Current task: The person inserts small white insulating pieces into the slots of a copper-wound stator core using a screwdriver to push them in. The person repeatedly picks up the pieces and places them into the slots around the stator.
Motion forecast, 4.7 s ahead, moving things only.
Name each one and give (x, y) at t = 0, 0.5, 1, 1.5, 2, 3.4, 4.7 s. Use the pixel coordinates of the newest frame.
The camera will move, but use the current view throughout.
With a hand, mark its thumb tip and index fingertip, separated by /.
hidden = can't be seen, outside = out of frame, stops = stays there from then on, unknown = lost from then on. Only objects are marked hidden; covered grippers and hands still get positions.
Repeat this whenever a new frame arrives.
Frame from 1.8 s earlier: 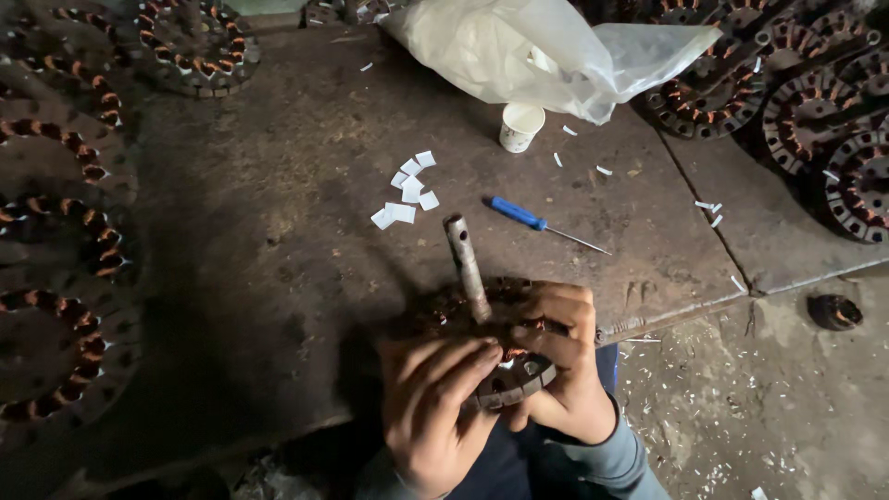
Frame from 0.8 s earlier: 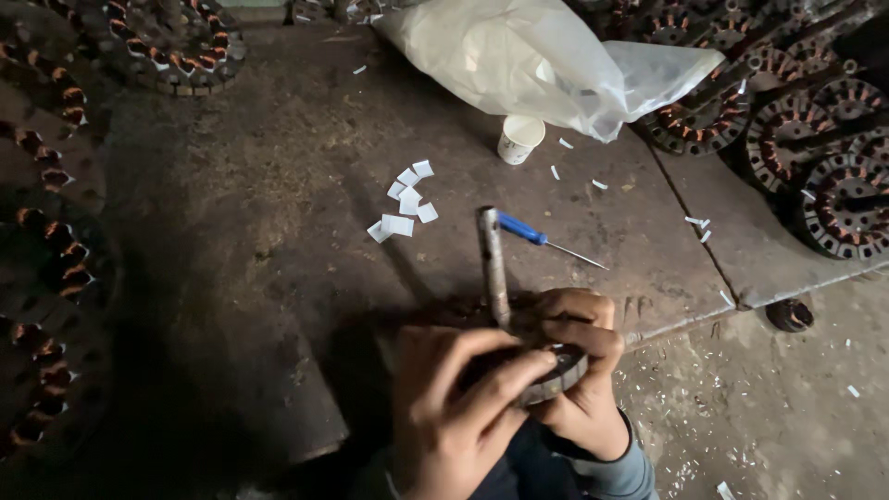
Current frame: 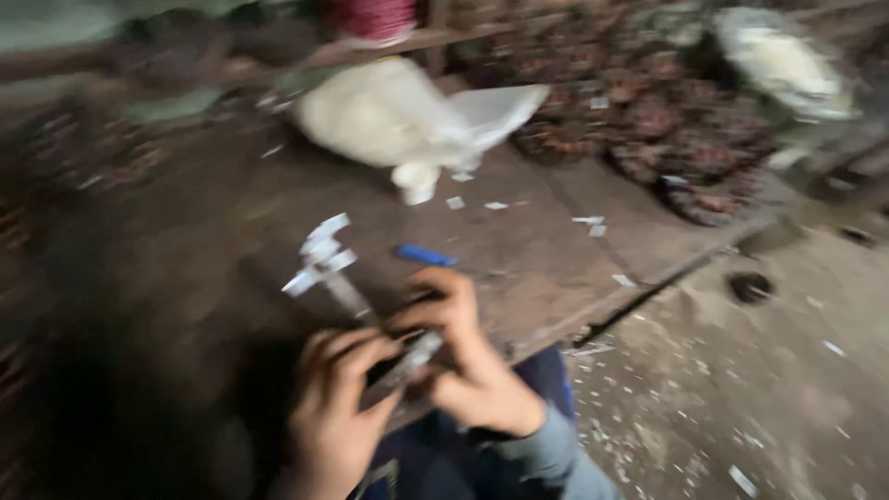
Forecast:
copper-wound stator core with shaft: (393, 358) (398, 341) (403, 323) (407, 307) (403, 299) (398, 309) (364, 308)
blue-handled screwdriver: (447, 261) (447, 261) (508, 251) (580, 240) (540, 292) (558, 267) (453, 211)
left hand: (396, 382)/(381, 347) (456, 279)/(471, 242) (514, 275)/(533, 240) (418, 325)/(393, 289) (411, 321)/(397, 276) (427, 328)/(400, 292) (369, 325)/(330, 301)
right hand: (418, 381)/(402, 317) (367, 259)/(366, 244) (458, 223)/(460, 207) (558, 249)/(551, 253) (505, 292)/(561, 249) (533, 270)/(562, 254) (444, 232)/(451, 212)

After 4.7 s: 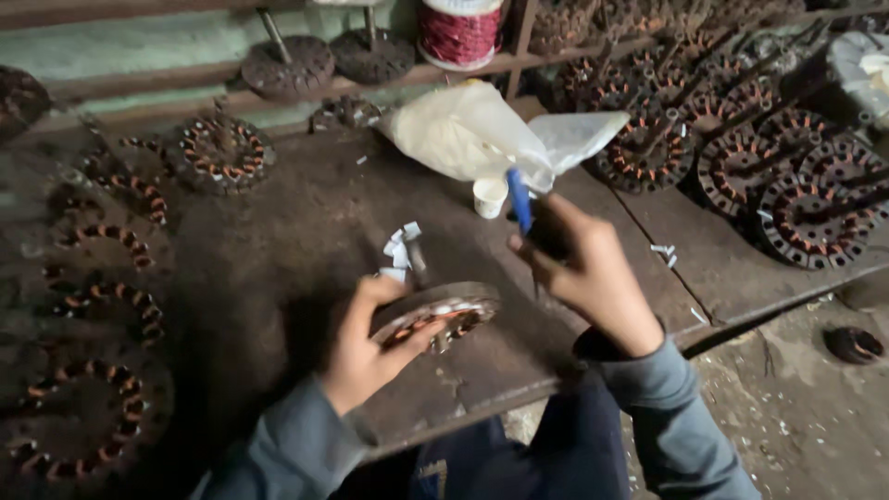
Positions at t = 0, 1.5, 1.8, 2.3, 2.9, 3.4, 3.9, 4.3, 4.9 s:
copper-wound stator core with shaft: (433, 311) (420, 302) (440, 309) (444, 306) (438, 306) (437, 307) (447, 304) (451, 304) (459, 313)
blue-handled screwdriver: (526, 228) (496, 252) stops
small white insulating piece: hidden (464, 293) (479, 315) (468, 316) (455, 318) hidden hidden hidden hidden
left hand: (436, 328)/(404, 301) (425, 324)/(397, 298) (447, 340)/(420, 303) (451, 339)/(424, 299) (449, 330)/(444, 300) (460, 336)/(442, 307) (465, 336)/(449, 303) (467, 340)/(440, 302) (458, 346)/(453, 295)
right hand: (515, 248)/(524, 229) (491, 286)/(474, 273) (492, 322)/(496, 316) (484, 319)/(475, 304) (484, 338)/(467, 316) (486, 348)/(466, 304) (492, 338)/(477, 313) (488, 350)/(477, 323) (504, 374)/(477, 324)

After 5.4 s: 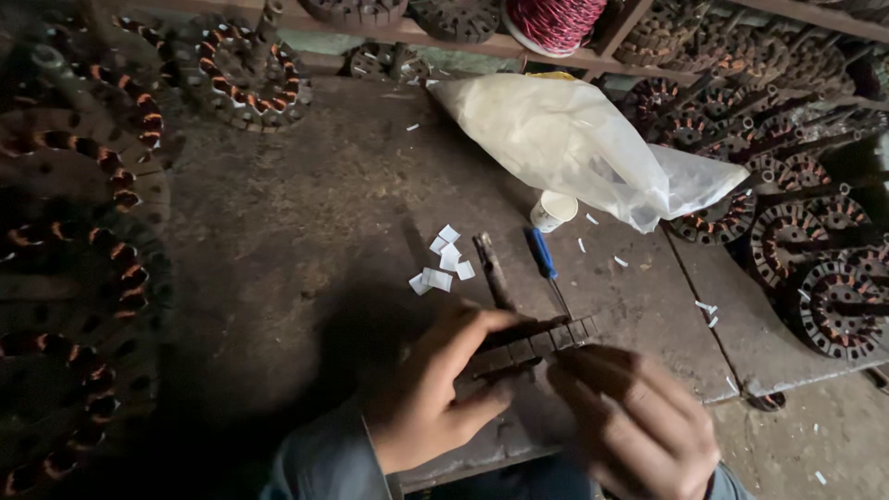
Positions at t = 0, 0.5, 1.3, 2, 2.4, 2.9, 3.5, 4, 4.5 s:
copper-wound stator core with shaft: (528, 346) (526, 357) (529, 361) (531, 360) (528, 356) (521, 352) (531, 397) (531, 421) (527, 420)
left hand: (521, 381)/(518, 319) (528, 391)/(527, 338) (524, 398)/(530, 346) (516, 397)/(530, 343) (517, 396)/(528, 341) (524, 390)/(524, 335) (543, 466)/(536, 394) outside/(542, 435) outside/(534, 431)
right hand: (564, 393)/(564, 367) (581, 388)/(594, 379) (565, 431)/(573, 396) (572, 412)/(573, 394) (584, 426)/(576, 395) (559, 412)/(561, 379) (531, 465)/(553, 375) (529, 481)/(559, 419) (526, 464)/(561, 416)

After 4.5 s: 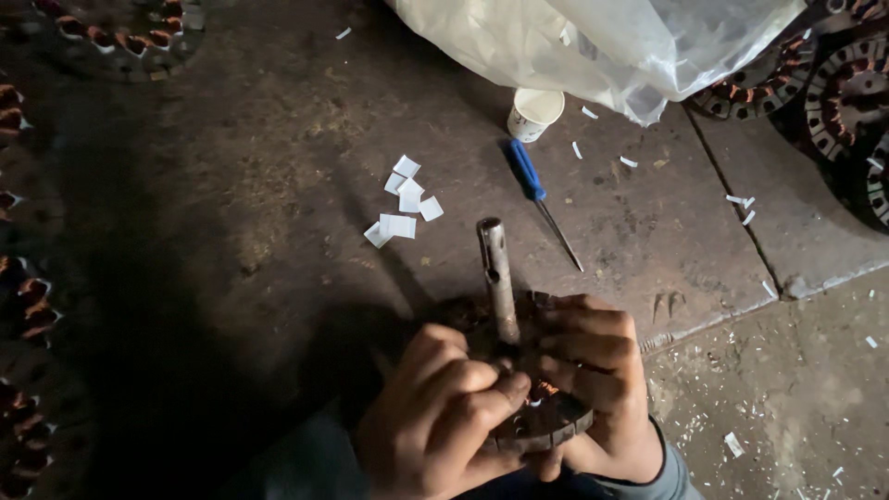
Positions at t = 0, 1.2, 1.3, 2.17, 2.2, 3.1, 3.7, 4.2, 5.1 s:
copper-wound stator core with shaft: (514, 372) (523, 380) (525, 381) (514, 356) stops
blue-handled screwdriver: (539, 199) (539, 199) (539, 199) (659, 268) (706, 294) outside (575, 415) outside (686, 488)
left hand: (541, 463)/(518, 389) (527, 451)/(539, 413) (525, 451)/(542, 416) (518, 446)/(534, 384) (519, 447)/(534, 384) (528, 451)/(538, 385) (527, 420)/(534, 405) (515, 438)/(536, 393) (523, 437)/(535, 395)
right hand: (518, 417)/(552, 365) (576, 264)/(580, 250) (580, 264)/(586, 248) (648, 296)/(650, 278) (674, 315)/(672, 293) (633, 477)/(683, 493) (581, 448)/(609, 448) (611, 476)/(654, 480) (651, 486)/(662, 488)

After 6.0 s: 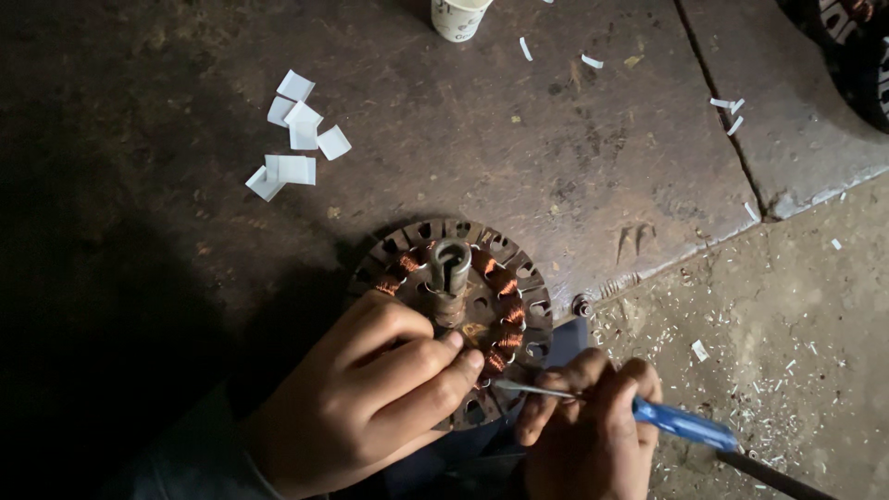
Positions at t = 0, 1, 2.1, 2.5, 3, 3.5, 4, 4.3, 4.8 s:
blue-handled screwdriver: (632, 408) (538, 446) (623, 497) (597, 497) (669, 463) (608, 471) (608, 476) (605, 478) (673, 399)
left hand: (466, 406)/(477, 362) (459, 407)/(470, 361) (458, 412)/(472, 350) (464, 408)/(473, 356) (452, 415)/(470, 354) (451, 417)/(471, 351) (454, 415)/(473, 351) (456, 418)/(471, 354) (452, 398)/(467, 348)
right hand: (636, 380)/(603, 401) (536, 431)/(547, 415) (588, 451)/(622, 450) (552, 432)/(565, 415) (636, 437)/(651, 418) (570, 426)/(613, 436) (573, 419)/(596, 435) (562, 424)/(561, 412) (644, 385)/(652, 363)

